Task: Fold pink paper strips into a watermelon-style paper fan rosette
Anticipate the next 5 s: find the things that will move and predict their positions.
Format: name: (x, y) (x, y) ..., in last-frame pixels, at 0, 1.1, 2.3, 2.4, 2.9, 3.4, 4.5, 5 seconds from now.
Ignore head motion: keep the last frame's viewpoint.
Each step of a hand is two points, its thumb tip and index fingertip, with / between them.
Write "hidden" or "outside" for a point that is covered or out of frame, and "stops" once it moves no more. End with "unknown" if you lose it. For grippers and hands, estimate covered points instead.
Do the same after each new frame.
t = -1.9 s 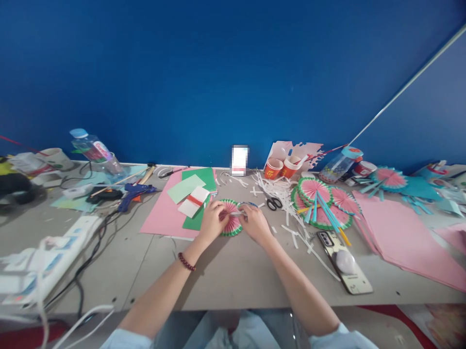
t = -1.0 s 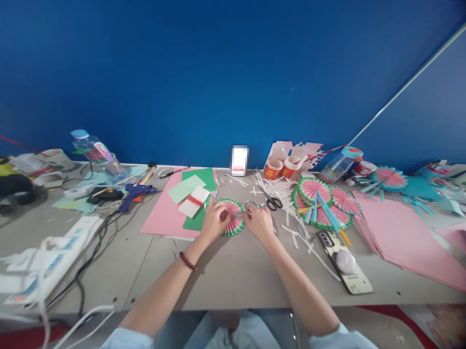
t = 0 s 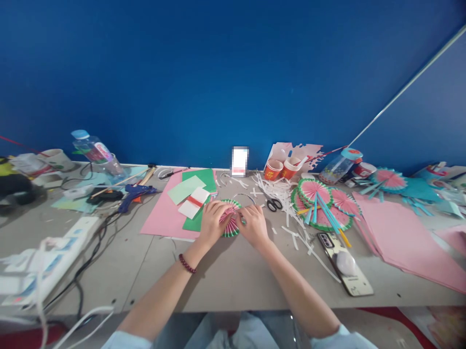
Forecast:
right hand: (239, 213)/(236, 216) (239, 215)/(235, 216) (249, 204)/(247, 202) (244, 205)/(241, 204) (239, 211)/(240, 211) (241, 213)/(238, 214) (237, 217)/(235, 218) (238, 217)/(235, 218)

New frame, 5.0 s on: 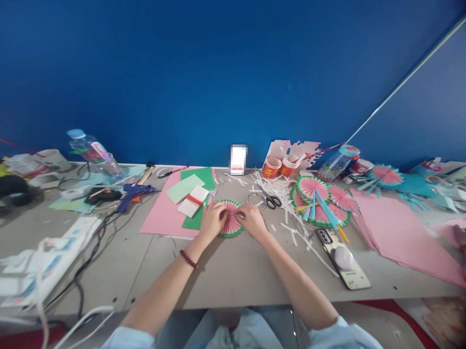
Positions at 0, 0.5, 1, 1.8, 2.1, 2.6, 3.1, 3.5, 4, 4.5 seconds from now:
right hand: (237, 215)/(234, 216) (237, 215)/(235, 215) (235, 214)/(235, 215) (235, 213)/(235, 214) (235, 213)/(236, 214) (236, 213)/(235, 206) (237, 214)/(236, 213) (238, 214)/(238, 213) (238, 212)/(237, 213) (237, 210)/(234, 209)

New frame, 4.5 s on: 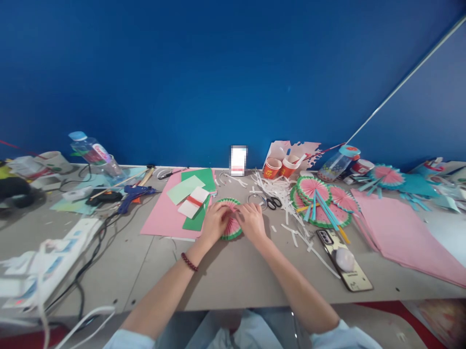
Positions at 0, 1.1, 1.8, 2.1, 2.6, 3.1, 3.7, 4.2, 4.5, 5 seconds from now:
right hand: (238, 211)/(234, 210) (239, 207)/(240, 204) (237, 209)/(236, 212) (244, 203)/(242, 206) (241, 205)/(241, 207) (236, 211)/(236, 210) (240, 206)/(239, 214) stops

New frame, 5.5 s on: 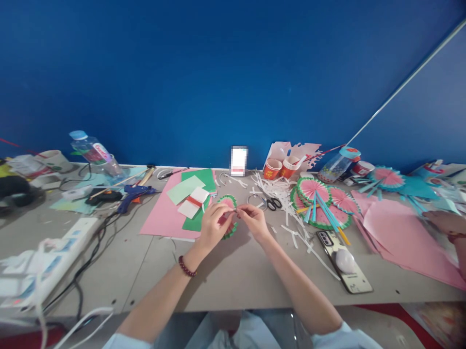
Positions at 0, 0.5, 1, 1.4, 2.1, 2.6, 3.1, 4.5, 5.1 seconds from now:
pink and green pleated paper rosette: (228, 213) (228, 216) (229, 213) (230, 211) (231, 212) (233, 212) (233, 211) (229, 214) (239, 207)
left hand: (231, 214)/(233, 212) (232, 213)/(233, 213) (231, 214)/(232, 214) (229, 214)/(231, 214) (231, 214)/(233, 211) (232, 216)/(233, 216) (231, 214)/(232, 216) (220, 207)/(221, 207) (210, 202)/(209, 203)
right hand: (237, 211)/(237, 211) (239, 211)/(239, 213) (238, 212)/(237, 213) (238, 214)/(235, 215) (238, 214)/(235, 216) (237, 216)/(234, 219) (237, 214)/(235, 216) (245, 208)/(244, 208) (252, 201)/(252, 203)

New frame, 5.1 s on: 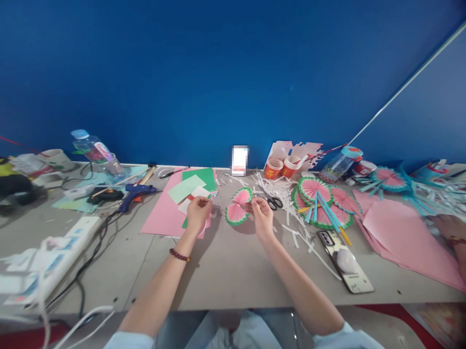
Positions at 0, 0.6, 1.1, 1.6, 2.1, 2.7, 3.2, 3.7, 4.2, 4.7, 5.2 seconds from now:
pink and green pleated paper rosette: (240, 207) (238, 204) (239, 205) (237, 205) (235, 205) (235, 205) (235, 205) (235, 205) (234, 205) (229, 208) (228, 209)
left hand: (211, 201)/(210, 202) (244, 225)/(238, 211) (235, 231)/(235, 239) (238, 218)/(235, 210) (230, 214)/(234, 210) (230, 213)/(234, 210) (230, 214)/(235, 210) (231, 215)/(235, 210) (233, 216)/(235, 209) (221, 201)/(216, 194) (224, 203)/(214, 193)
right hand: (253, 200)/(252, 203) (250, 202)/(248, 203) (252, 201)/(251, 203) (247, 204)/(245, 205) (242, 211)/(239, 210) (241, 212)/(237, 211) (240, 213)/(236, 213) (242, 215)/(237, 213) (239, 211)/(236, 211) (246, 208)/(244, 208) (244, 211)/(241, 209)

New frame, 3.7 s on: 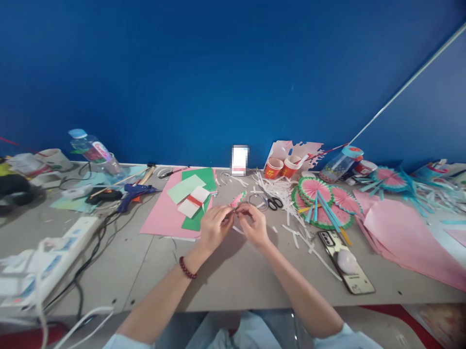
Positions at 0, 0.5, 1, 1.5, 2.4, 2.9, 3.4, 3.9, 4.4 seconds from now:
left hand: (231, 215)/(235, 211) (233, 216)/(235, 209) (221, 201)/(216, 194) (224, 203)/(214, 193) (227, 206)/(222, 196) (224, 203)/(218, 199) (231, 208)/(226, 203) (232, 209)/(229, 203) (235, 211)/(231, 207)
right hand: (242, 215)/(237, 214) (239, 211)/(236, 211) (246, 208)/(244, 208) (244, 211)/(241, 209) (247, 213)/(243, 213) (251, 204)/(246, 197) (239, 211)/(235, 208) (239, 210)/(236, 210) (240, 211)/(235, 213)

